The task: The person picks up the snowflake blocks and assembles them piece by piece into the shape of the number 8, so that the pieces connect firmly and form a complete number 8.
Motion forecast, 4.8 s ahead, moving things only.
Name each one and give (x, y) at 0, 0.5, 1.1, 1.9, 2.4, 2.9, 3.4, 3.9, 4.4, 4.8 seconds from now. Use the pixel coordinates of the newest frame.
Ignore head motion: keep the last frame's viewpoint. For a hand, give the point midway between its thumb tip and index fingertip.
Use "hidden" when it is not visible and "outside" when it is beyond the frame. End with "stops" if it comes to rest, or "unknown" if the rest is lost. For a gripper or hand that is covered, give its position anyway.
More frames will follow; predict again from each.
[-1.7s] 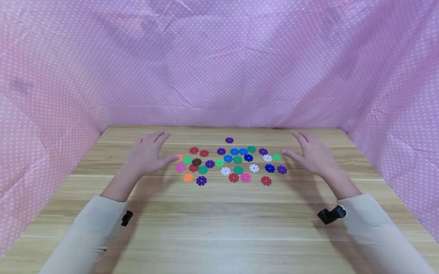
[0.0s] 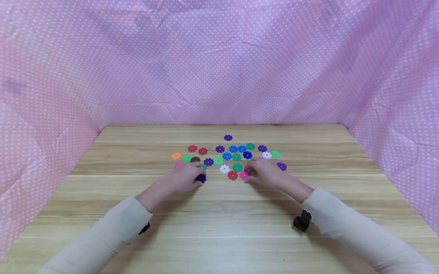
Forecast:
purple snowflake block: (202, 179) (201, 179) (203, 180) (216, 179) (221, 182) stops
pink snowflake block: (244, 175) (244, 175) (243, 176) (232, 178) (229, 178) stops
left hand: (201, 183) (201, 183) (201, 183) (213, 180) (219, 181) stops
right hand: (243, 177) (242, 177) (242, 178) (231, 179) (227, 180) (227, 179) (227, 180) (228, 178) (228, 179) (228, 174)

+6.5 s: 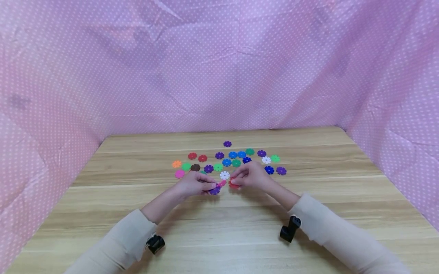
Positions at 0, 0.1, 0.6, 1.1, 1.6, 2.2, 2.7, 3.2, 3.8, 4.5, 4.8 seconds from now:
purple snowflake block: (215, 190) (215, 190) (215, 194) (216, 193) (220, 189) (228, 198) (226, 204) (225, 207) (222, 205) stops
pink snowflake block: (222, 183) (222, 184) (223, 188) (224, 188) (226, 182) (230, 190) (228, 195) (227, 198) (223, 196) stops
red snowflake block: (234, 183) (233, 183) (233, 188) (232, 189) (232, 179) (234, 183) (230, 187) (229, 189) (226, 187) stops
left hand: (214, 187) (215, 188) (215, 190) (215, 189) (216, 187) (226, 197) (226, 188) (226, 189) (224, 187) stops
right hand: (230, 183) (230, 181) (228, 184) (228, 184) (232, 177) (237, 182) (231, 185) (229, 188) (249, 175) (262, 185) (263, 186)

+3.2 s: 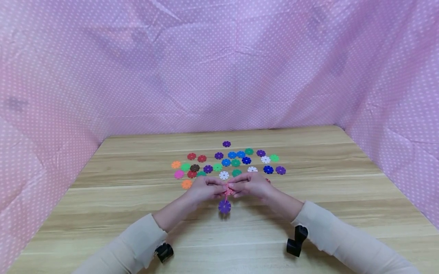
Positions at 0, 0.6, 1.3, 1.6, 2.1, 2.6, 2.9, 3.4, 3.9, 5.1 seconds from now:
purple snowflake block: (224, 207) (221, 205) (219, 204) (219, 205) (218, 205) (218, 205) (217, 205) (219, 206) (223, 212) (215, 209)
pink snowflake block: (226, 198) (222, 196) (221, 195) (221, 196) (220, 196) (220, 196) (219, 197) (221, 197) (223, 203) (215, 201)
red snowflake block: (228, 189) (226, 187) (224, 187) (223, 187) (222, 187) (223, 188) (222, 190) (223, 190) (224, 195) (217, 193)
red snowflake block: (268, 182) (268, 182) (263, 182) (264, 183) (251, 180) (232, 184) (229, 185) (227, 185) (227, 189) (221, 185)
left hand: (225, 189) (223, 187) (221, 187) (219, 188) (219, 187) (220, 187) (221, 187) (221, 189) (223, 193) (214, 190)
right hand: (228, 188) (249, 174) (261, 185) (262, 186) (251, 180) (233, 184) (228, 186) (228, 185) (226, 189) (232, 176)

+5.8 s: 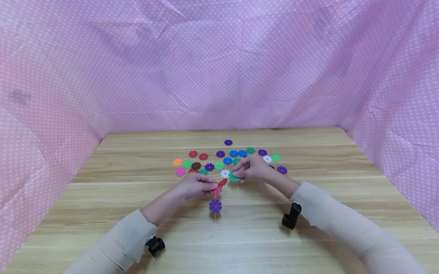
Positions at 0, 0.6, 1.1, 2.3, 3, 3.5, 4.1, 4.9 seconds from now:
purple snowflake block: (215, 205) (214, 206) (212, 205) (230, 200) (243, 209) (243, 214) (241, 213) (237, 209)
pink snowflake block: (216, 197) (215, 197) (214, 197) (226, 192) (236, 203) (235, 208) (233, 208) (230, 206)
red snowflake block: (217, 189) (217, 189) (217, 190) (223, 186) (229, 198) (228, 204) (226, 204) (222, 201)
red snowflake block: (222, 183) (222, 184) (223, 185) (225, 179) (229, 190) (227, 195) (225, 195) (222, 192)
teal green snowflake block: (234, 176) (233, 179) (233, 182) (229, 173) (229, 182) (228, 186) (225, 186) (222, 183)
right hand: (232, 176) (231, 178) (229, 182) (232, 171) (228, 180) (226, 185) (243, 173) (268, 170)

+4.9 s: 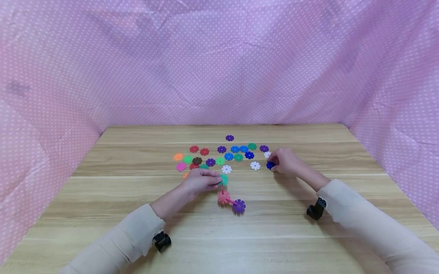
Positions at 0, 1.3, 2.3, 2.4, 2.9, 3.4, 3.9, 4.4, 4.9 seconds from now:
dark blue snowflake block: (270, 165) (235, 172) (232, 171) (233, 170) (234, 172) (227, 172) stops
purple snowflake block: (284, 166) (284, 166) (284, 166) (284, 166) (284, 166) (284, 166) (283, 165) (282, 164) (273, 166)
right hand: (270, 167) (234, 172) (232, 170) (233, 169) (238, 169) (267, 161) (282, 168) (283, 167) (271, 167)

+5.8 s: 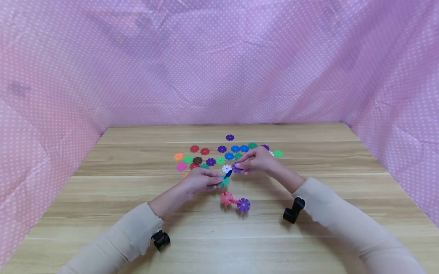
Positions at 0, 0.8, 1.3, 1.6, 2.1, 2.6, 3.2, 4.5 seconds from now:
purple snowflake block: (244, 205) (239, 215) (254, 203) (261, 204) (260, 204) (256, 205) (252, 203) (250, 200)
pink snowflake block: (235, 201) (231, 209) (245, 202) (253, 205) (253, 208) (248, 208) (244, 206) (243, 203)
red snowflake block: (226, 199) (224, 203) (237, 202) (244, 207) (245, 211) (240, 211) (236, 209) (235, 208)
red snowflake block: (225, 190) (224, 195) (233, 194) (238, 200) (237, 205) (232, 206) (229, 203) (227, 202)
teal green snowflake block: (224, 182) (226, 186) (229, 185) (232, 194) (230, 200) (225, 200) (222, 198) (220, 198)
dark blue snowflake block: (228, 174) (231, 180) (231, 178) (233, 185) (230, 191) (226, 191) (221, 189) (220, 189)
purple snowflake block: (237, 168) (236, 175) (234, 171) (234, 176) (232, 182) (227, 183) (223, 182) (221, 181)
teal green snowflake block: (238, 156) (238, 156) (238, 156) (238, 156) (238, 156) (238, 156) (238, 156) (235, 168)
left hand: (221, 181) (223, 184) (225, 186) (228, 192) (225, 184) (223, 184) (219, 181) (217, 181)
right hand: (236, 167) (234, 174) (232, 168) (234, 174) (230, 180) (228, 179) (237, 155) (233, 167)

